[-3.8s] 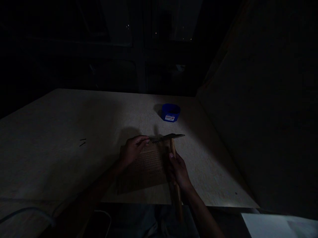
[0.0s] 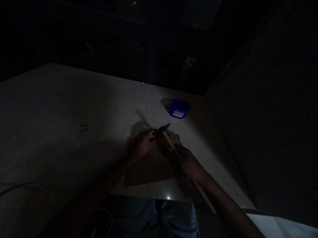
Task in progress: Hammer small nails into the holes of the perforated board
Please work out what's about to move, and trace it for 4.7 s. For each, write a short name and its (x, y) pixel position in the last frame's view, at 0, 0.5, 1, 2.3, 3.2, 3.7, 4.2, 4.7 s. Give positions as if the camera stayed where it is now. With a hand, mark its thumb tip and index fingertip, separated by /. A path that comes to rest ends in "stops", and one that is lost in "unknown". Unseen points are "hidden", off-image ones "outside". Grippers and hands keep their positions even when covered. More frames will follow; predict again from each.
wooden-handled hammer: (179, 155) (183, 156) (186, 157) (195, 161) (193, 162) (192, 160) stops
small dark nail: (83, 130) (83, 130) (83, 130) (80, 134) (152, 131) (159, 134) stops
left hand: (156, 139)/(158, 133) (157, 138)/(159, 134) (158, 138)/(159, 134) (79, 134)/(80, 135) (155, 129)/(150, 129) (157, 135)/(158, 131) (156, 136)/(159, 135) (156, 137)/(158, 135)

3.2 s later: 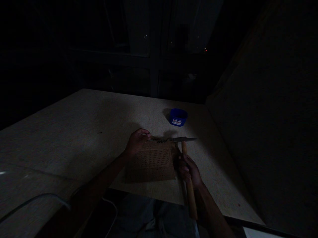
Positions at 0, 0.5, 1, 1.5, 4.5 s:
small dark nail: (149, 136) (157, 138) stops
left hand: (151, 134)/(149, 134) (156, 140)/(157, 137) (155, 141)/(158, 140) (155, 142)/(158, 141) (156, 143)/(157, 140)

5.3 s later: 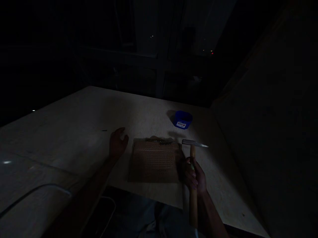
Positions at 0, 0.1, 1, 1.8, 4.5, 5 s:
wooden-handled hammer: (193, 169) (194, 171) (189, 170) (187, 170) (172, 157) (174, 158)
small dark nail: (104, 130) (104, 130) (122, 126) (160, 142) stops
left hand: (126, 135)/(125, 129) (119, 135)/(118, 128) (124, 128)/(124, 128) (158, 143)/(160, 142) (157, 145)/(159, 140) (157, 145)/(158, 140)
right hand: (193, 160)/(189, 162) (193, 160)/(190, 162) (187, 161)/(183, 164) (185, 159)/(180, 162) (163, 150)/(161, 150) (164, 150)/(161, 149)

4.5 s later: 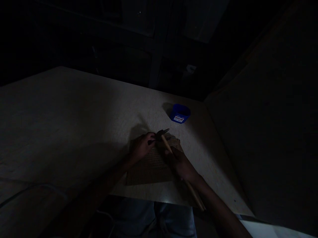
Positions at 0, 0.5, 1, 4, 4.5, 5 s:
wooden-handled hammer: (175, 157) (177, 157) (183, 161) (179, 150) (182, 150) (182, 151)
left hand: (154, 142)/(156, 136) (155, 142)/(155, 137) (156, 142)/(157, 137) (190, 169)/(181, 167) (187, 170)/(179, 166) (180, 177)/(179, 168)
right hand: (166, 151)/(162, 149) (166, 150)/(161, 148) (176, 155)/(174, 160) (175, 140)/(173, 135) (176, 146)/(176, 144) (197, 201)/(189, 196)

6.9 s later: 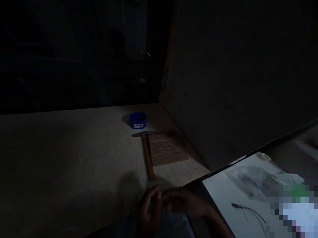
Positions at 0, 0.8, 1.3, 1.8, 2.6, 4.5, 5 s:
brown perforated board: (168, 148) (169, 147) (169, 148) (170, 149) (170, 148) outside outside
left hand: (159, 196)/(160, 189) (162, 160)/(160, 150) (163, 159)/(158, 150) (162, 160)/(159, 151) (149, 166)/(150, 152) outside/(32, 221) (37, 226)/(37, 216)

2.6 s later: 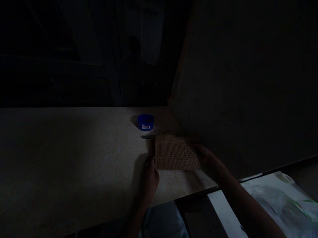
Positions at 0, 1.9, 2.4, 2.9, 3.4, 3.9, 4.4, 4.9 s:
brown perforated board: (175, 153) outside outside outside outside outside outside outside
left hand: (153, 168)/(154, 155) (38, 218)/(46, 203) (49, 209)/(50, 200) (46, 207)/(48, 199) (44, 207)/(47, 198) stops
right hand: (188, 144)/(188, 144) (34, 202)/(41, 198) (56, 175)/(55, 174) (34, 194)/(33, 195) (44, 189)/(37, 198) (46, 190)/(40, 195) (46, 187)/(35, 196) (37, 185)/(30, 192)

